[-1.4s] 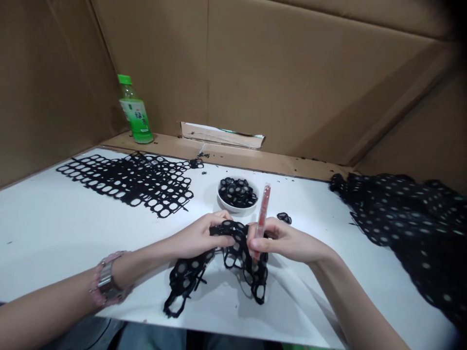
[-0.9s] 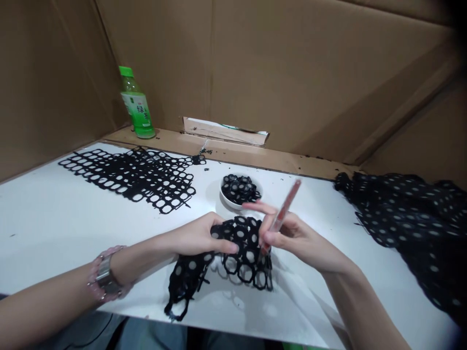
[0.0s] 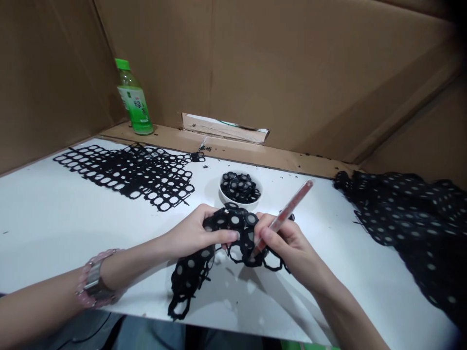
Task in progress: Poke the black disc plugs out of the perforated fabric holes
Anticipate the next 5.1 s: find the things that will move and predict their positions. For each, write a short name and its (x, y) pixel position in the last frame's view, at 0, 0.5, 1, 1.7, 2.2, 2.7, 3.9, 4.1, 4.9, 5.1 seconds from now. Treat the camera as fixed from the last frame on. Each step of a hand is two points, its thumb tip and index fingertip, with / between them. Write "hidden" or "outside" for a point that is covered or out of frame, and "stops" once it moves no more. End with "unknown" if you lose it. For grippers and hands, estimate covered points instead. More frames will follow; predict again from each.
black perforated fabric strip: (215, 241) (214, 242) (213, 245) (212, 246) (209, 247) (211, 242) (210, 240) (209, 241) (206, 243) (206, 247)
long red poking tool: (283, 216) (298, 206) (300, 219) (312, 226) (304, 267) (294, 216) (297, 219) (296, 220) (313, 244) (292, 269)
left hand: (239, 236)/(228, 241) (241, 238)/(231, 247) (241, 237)/(232, 245) (241, 237)/(234, 241) (240, 237)/(233, 245) (237, 232)/(237, 224) (237, 226)/(237, 220) (236, 222)/(235, 218) stops
right hand: (257, 225)/(259, 247) (262, 214)/(264, 236) (261, 217)/(268, 243) (264, 221)/(270, 249) (248, 226)/(255, 253) (267, 213)/(262, 231) (262, 213)/(251, 221) (258, 214)/(253, 230) (247, 225)/(241, 230) (241, 226)/(236, 239)

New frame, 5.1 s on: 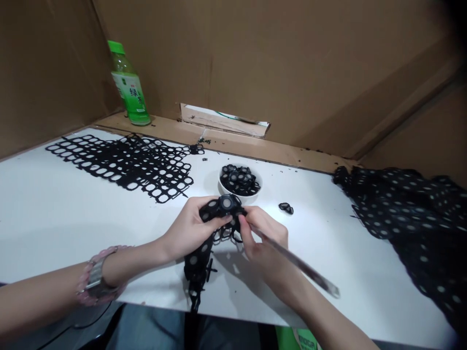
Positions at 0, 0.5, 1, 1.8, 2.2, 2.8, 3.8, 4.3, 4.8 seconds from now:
black perforated fabric strip: (208, 239) (210, 232) (214, 231) (218, 258) (211, 251) (212, 249) (211, 250) (207, 240) (210, 252)
long red poking tool: (295, 261) (295, 204) (283, 210) (295, 214) (303, 215) (323, 226) (303, 216) (299, 213) (303, 212)
left hand: (235, 215)/(235, 213) (236, 210)/(232, 205) (234, 215)/(228, 207) (236, 238)/(240, 238) (244, 237)/(238, 233) (246, 238)/(239, 237) (240, 241)/(232, 235) (237, 211)/(226, 215) (242, 241)/(230, 234)
right hand: (243, 219)/(238, 232) (258, 201)/(258, 218) (270, 203)/(272, 223) (270, 220)/(275, 242) (267, 214)/(268, 234) (273, 214)/(266, 239) (265, 213)/(262, 234) (266, 212)/(263, 229) (262, 211)/(261, 230)

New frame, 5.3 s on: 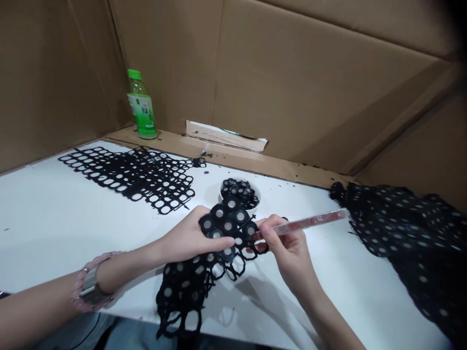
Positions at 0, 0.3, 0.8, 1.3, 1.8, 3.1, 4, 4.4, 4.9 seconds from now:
black perforated fabric strip: (205, 261) (204, 261) (201, 267) (201, 264) (205, 259) (216, 273) (216, 279) (213, 273) (216, 254)
long red poking tool: (299, 225) (306, 229) (302, 241) (298, 236) (301, 218) (298, 228) (298, 266) (331, 218) (322, 234)
left hand: (234, 241)/(217, 241) (233, 241)/(215, 243) (229, 243)/(213, 245) (230, 238)/(217, 240) (230, 223)/(232, 231) (237, 225)/(231, 234) (234, 232)/(233, 240) (230, 210)/(225, 217) (294, 160)/(280, 170)
right hand: (259, 222)/(255, 237) (255, 225)/(252, 240) (247, 232)/(251, 251) (250, 228)/(249, 246) (263, 216)/(262, 235) (263, 216)/(256, 232) (242, 229)/(243, 251) (305, 204)/(283, 217) (271, 231)/(283, 215)

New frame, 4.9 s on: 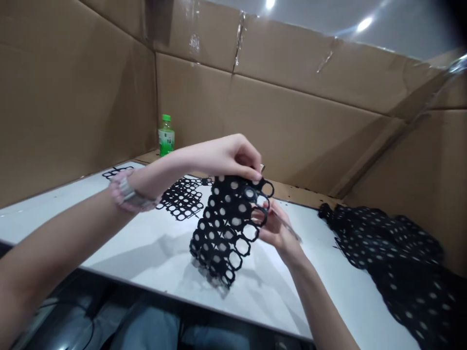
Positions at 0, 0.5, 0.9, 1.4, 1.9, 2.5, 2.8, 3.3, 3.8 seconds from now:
black perforated fabric strip: (228, 224) (224, 271) (257, 306) (256, 289) (244, 270) (243, 250) (241, 251) (240, 252) (241, 256)
long red poking tool: (283, 221) (310, 304) outside outside (326, 301) (271, 220) (275, 226) (270, 237) (266, 235)
black disc plug: hidden hidden hidden hidden hidden hidden hidden (235, 221) (223, 187)
left hand: (263, 181)/(258, 185) (299, 176)/(292, 181) (270, 194)/(272, 185) (231, 291)/(229, 303) (238, 226)/(217, 237) (233, 227)/(233, 226) (235, 216)/(234, 216) (238, 224)/(238, 223) (223, 183)/(224, 189)

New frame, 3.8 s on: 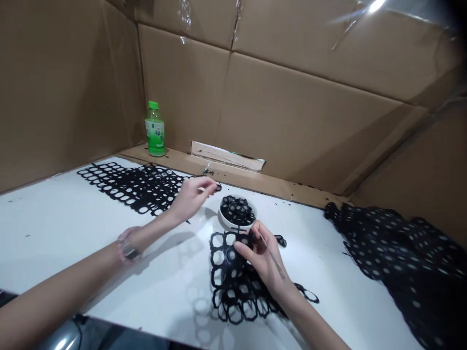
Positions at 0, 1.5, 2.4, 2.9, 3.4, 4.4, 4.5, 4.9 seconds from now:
black perforated fabric strip: (239, 281) (244, 267) (246, 269) (254, 263) (255, 264) (227, 281) (227, 284) (224, 286)
long red poking tool: (271, 253) (283, 255) (272, 238) (282, 227) (322, 253) hidden hidden hidden
left hand: (218, 183)/(219, 190) (235, 241)/(237, 233) (239, 198)/(238, 199) (233, 254)/(239, 242) (254, 234)/(254, 230) (240, 242)/(242, 240) (239, 241)/(241, 242) (238, 227)/(234, 241)
right hand: (236, 242)/(257, 242) (241, 238)/(261, 239) (242, 238)/(264, 236) (252, 232)/(270, 231) (270, 240)/(293, 228) (247, 240)/(263, 235) (246, 241)/(262, 237) (244, 244)/(261, 239)

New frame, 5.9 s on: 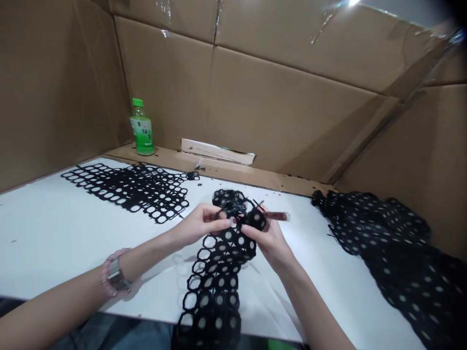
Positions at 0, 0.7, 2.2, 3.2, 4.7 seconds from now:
black perforated fabric strip: (219, 275) hidden (225, 276) (227, 277) (230, 273)
long red poking tool: (274, 215) hidden (264, 227) (260, 225) (274, 239)
left hand: (236, 223)/(222, 232) (216, 229)/(194, 236) (229, 194)/(227, 196) (225, 228)/(219, 221) (230, 234)/(229, 230)

